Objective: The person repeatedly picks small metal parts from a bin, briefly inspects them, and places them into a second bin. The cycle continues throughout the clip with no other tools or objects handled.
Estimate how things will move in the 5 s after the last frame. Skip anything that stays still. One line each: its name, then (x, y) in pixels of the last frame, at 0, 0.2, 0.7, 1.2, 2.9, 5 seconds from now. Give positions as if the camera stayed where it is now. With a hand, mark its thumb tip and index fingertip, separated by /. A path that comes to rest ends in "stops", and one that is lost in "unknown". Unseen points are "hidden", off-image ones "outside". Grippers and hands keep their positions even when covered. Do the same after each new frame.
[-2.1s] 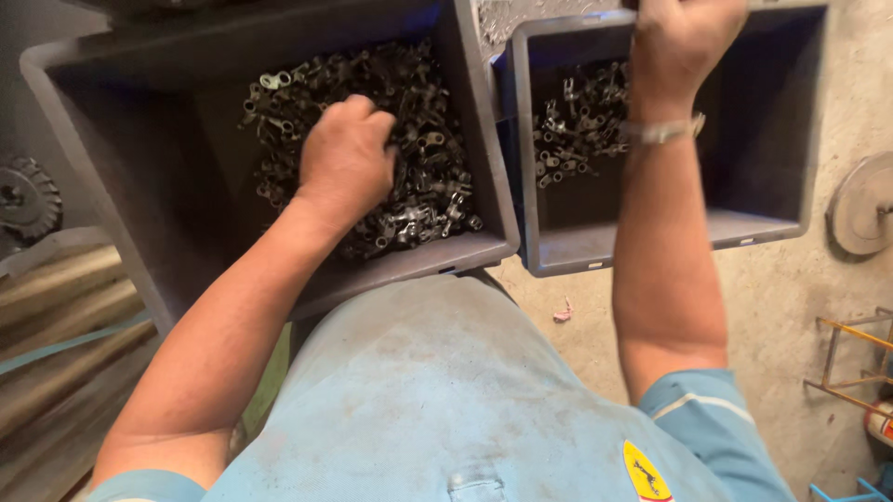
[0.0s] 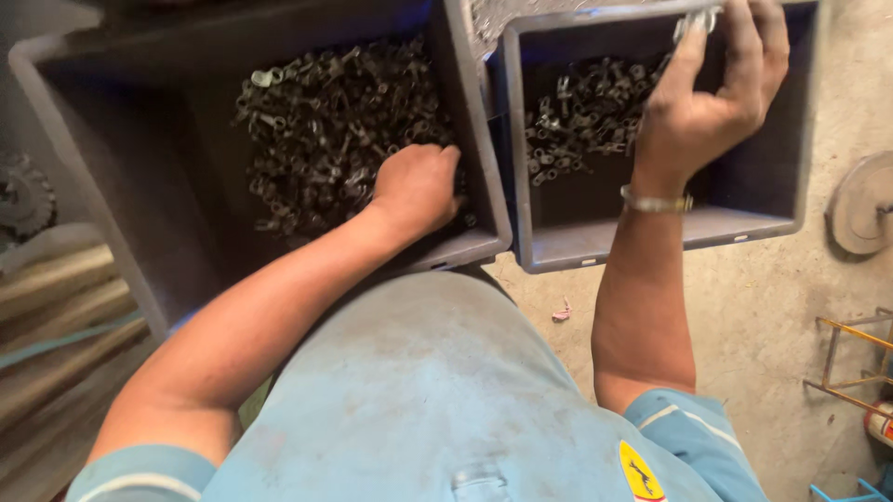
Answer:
small metal rocker part: hidden (445, 175) (462, 160) hidden hidden hidden
left hand: (459, 197)/(446, 175) (458, 176)/(445, 167) (440, 166)/(453, 140) (263, 120)/(257, 95) (377, 167)/(381, 162) (345, 204)/(352, 203)
right hand: (693, 30)/(708, 14) (569, 131)/(578, 109) (473, 173)/(473, 138) outside outside outside

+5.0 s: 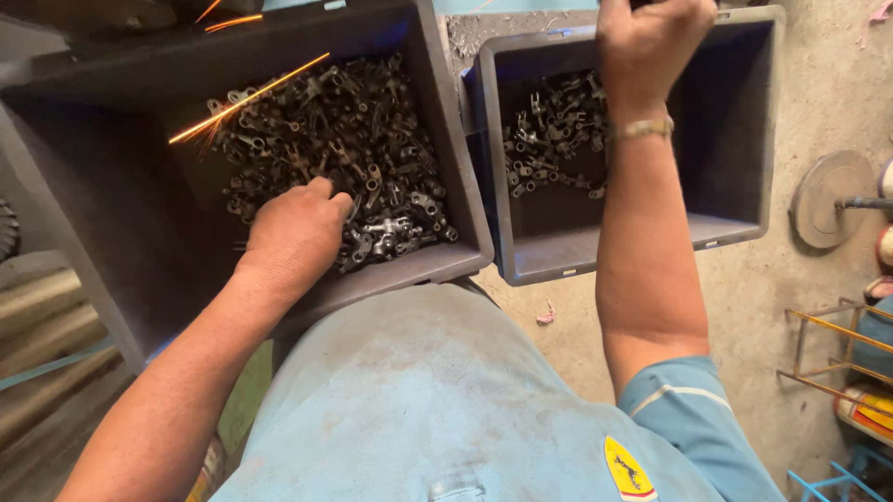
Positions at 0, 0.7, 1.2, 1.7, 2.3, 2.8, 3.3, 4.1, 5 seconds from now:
small metal rocker part: hidden (443, 188) (519, 92) (571, 26) hidden hidden hidden hidden hidden
small metal rocker part: hidden hidden hidden hidden hidden hidden (388, 228) (482, 229) hidden
left hand: (325, 219)/(333, 218) (425, 182)/(432, 162) (349, 159)/(344, 141) (404, 201)/(416, 192) (434, 192)/(444, 170) (436, 213)/(434, 186) (403, 239)/(395, 216) (480, 183)/(469, 194) (306, 111)/(295, 88)
right hand: outside/(637, 14) (450, 204)/(454, 168) unknown

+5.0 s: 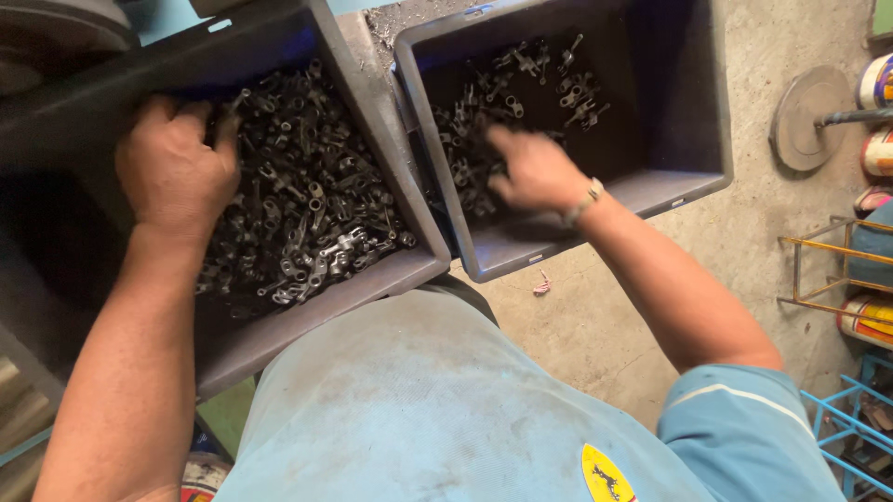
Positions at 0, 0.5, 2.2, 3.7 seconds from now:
left hand: (228, 134)/(210, 112) (208, 145)/(210, 118) (259, 116)/(278, 87) (349, 209)/(356, 204)
right hand: (497, 182)/(488, 128) (430, 242)/(432, 221) outside outside

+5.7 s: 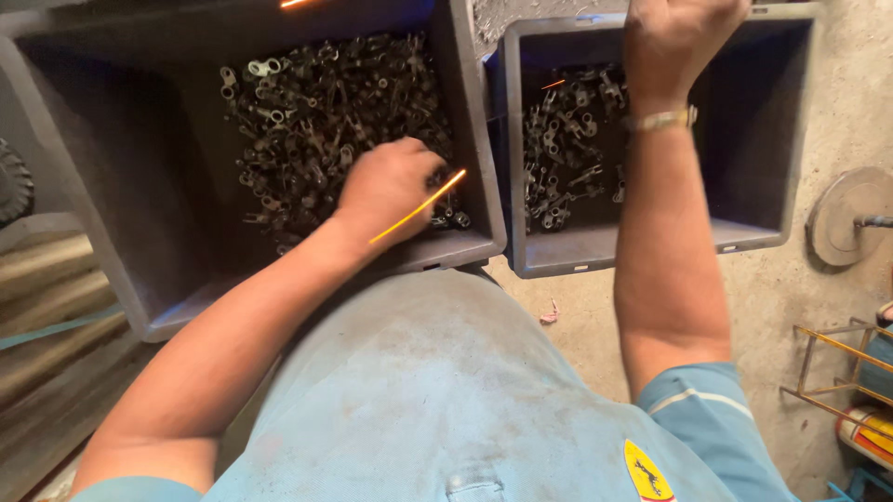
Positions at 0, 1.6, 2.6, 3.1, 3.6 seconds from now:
left hand: (432, 194)/(433, 170) (244, 71)/(206, 76) (443, 153)/(448, 121) (336, 154)/(332, 125) (355, 186)/(353, 170)
right hand: outside outside (442, 169)/(451, 130) unknown

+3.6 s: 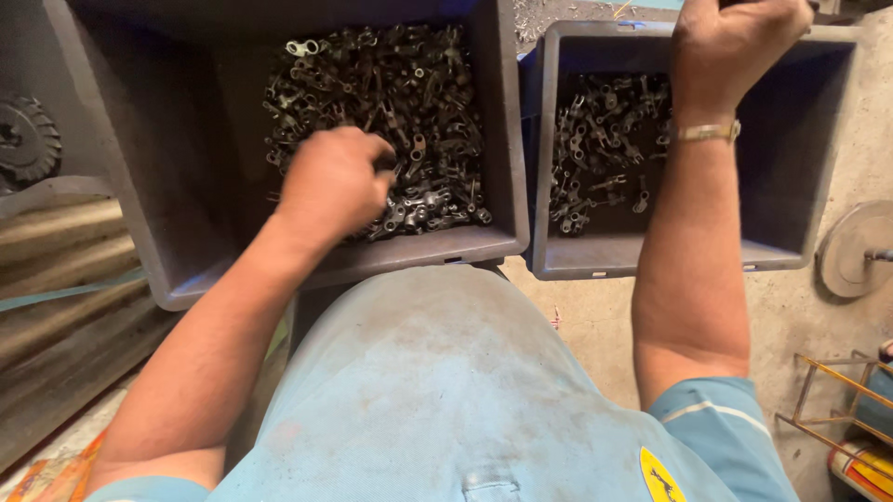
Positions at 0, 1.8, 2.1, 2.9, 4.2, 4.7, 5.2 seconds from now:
left hand: (381, 174)/(380, 158) (435, 207)/(441, 201) (488, 150)/(493, 129) (438, 133)/(443, 119) (500, 130)/(508, 104) (467, 133)/(475, 108) (467, 210)/(462, 186)

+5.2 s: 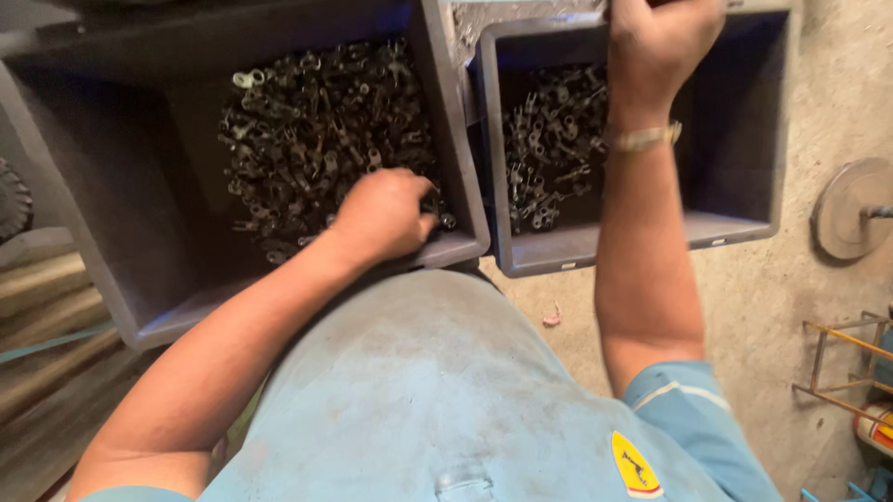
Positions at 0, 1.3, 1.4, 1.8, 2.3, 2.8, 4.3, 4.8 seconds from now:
small metal rocker part: hidden (444, 175) (450, 180) (497, 83) outside hidden hidden hidden
small metal rocker part: hidden hidden hidden hidden hidden (393, 100) (631, 2) hidden
left hand: (432, 216)/(424, 193) (435, 178)/(456, 149) (440, 182)/(461, 157) (424, 175)/(430, 155) (358, 154)/(350, 134) (400, 104)/(397, 96) (375, 226)/(383, 218) (410, 190)/(409, 171)

